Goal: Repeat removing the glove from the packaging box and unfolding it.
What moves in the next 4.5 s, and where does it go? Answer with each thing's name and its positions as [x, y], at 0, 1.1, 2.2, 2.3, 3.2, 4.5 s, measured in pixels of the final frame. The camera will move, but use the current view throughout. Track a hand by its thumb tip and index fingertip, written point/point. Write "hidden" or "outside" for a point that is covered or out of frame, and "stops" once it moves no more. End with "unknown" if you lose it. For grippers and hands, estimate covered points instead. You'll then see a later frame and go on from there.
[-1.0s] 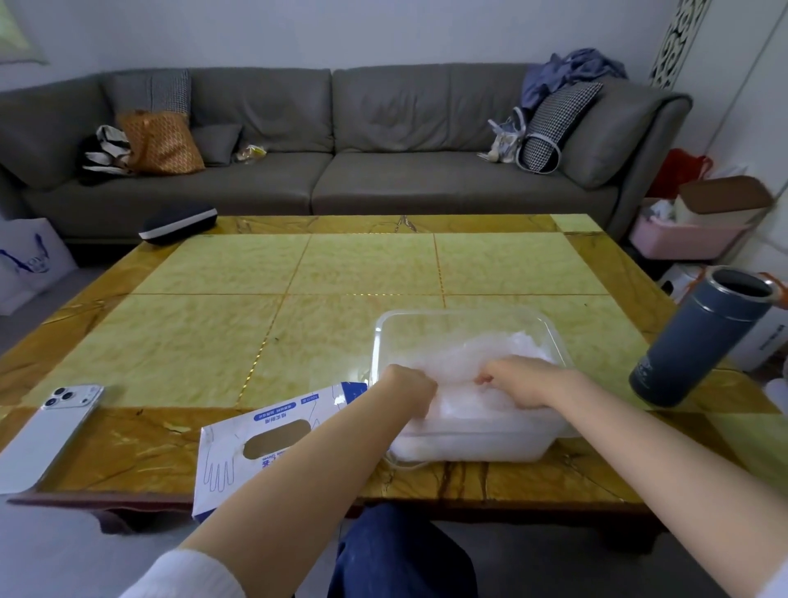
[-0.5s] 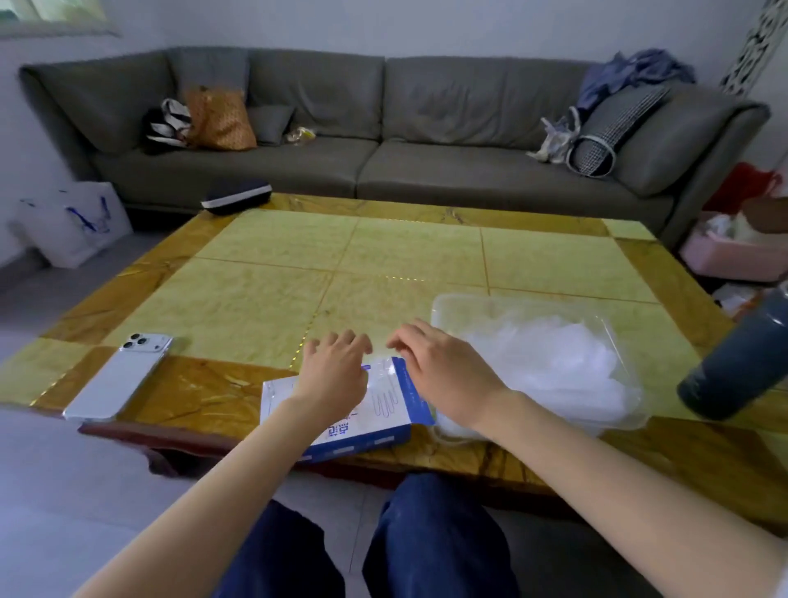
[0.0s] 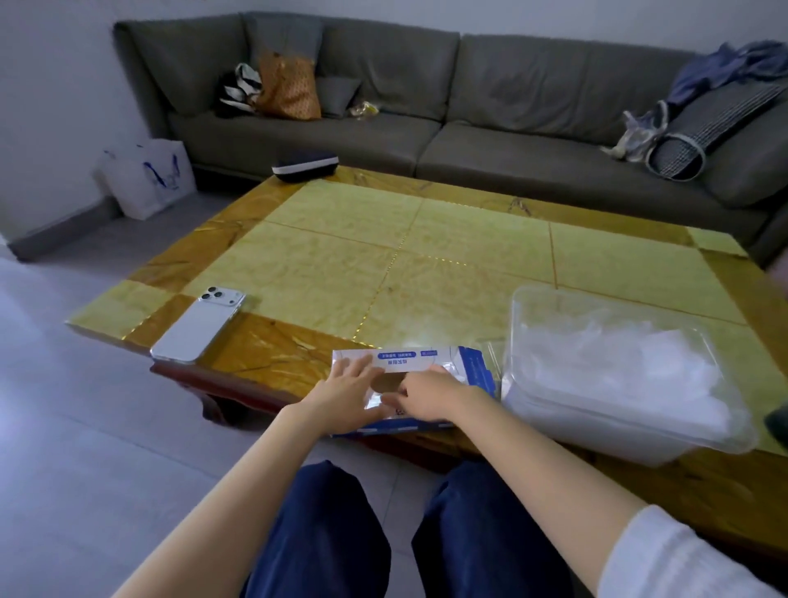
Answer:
clear disposable plastic glove: hidden [435, 311] [473, 307] [494, 300] [537, 294] [685, 264]
left hand: [392, 407]/[384, 361] [387, 406]/[383, 360] [433, 329]/[433, 330] [429, 407]/[422, 380] [511, 312]/[507, 241] [610, 272]/[616, 266]
right hand: [384, 390]/[405, 402] [477, 271]/[474, 255] [502, 296]/[500, 302] [516, 296]/[525, 305] [555, 284]/[571, 279] [755, 287]/[751, 284]

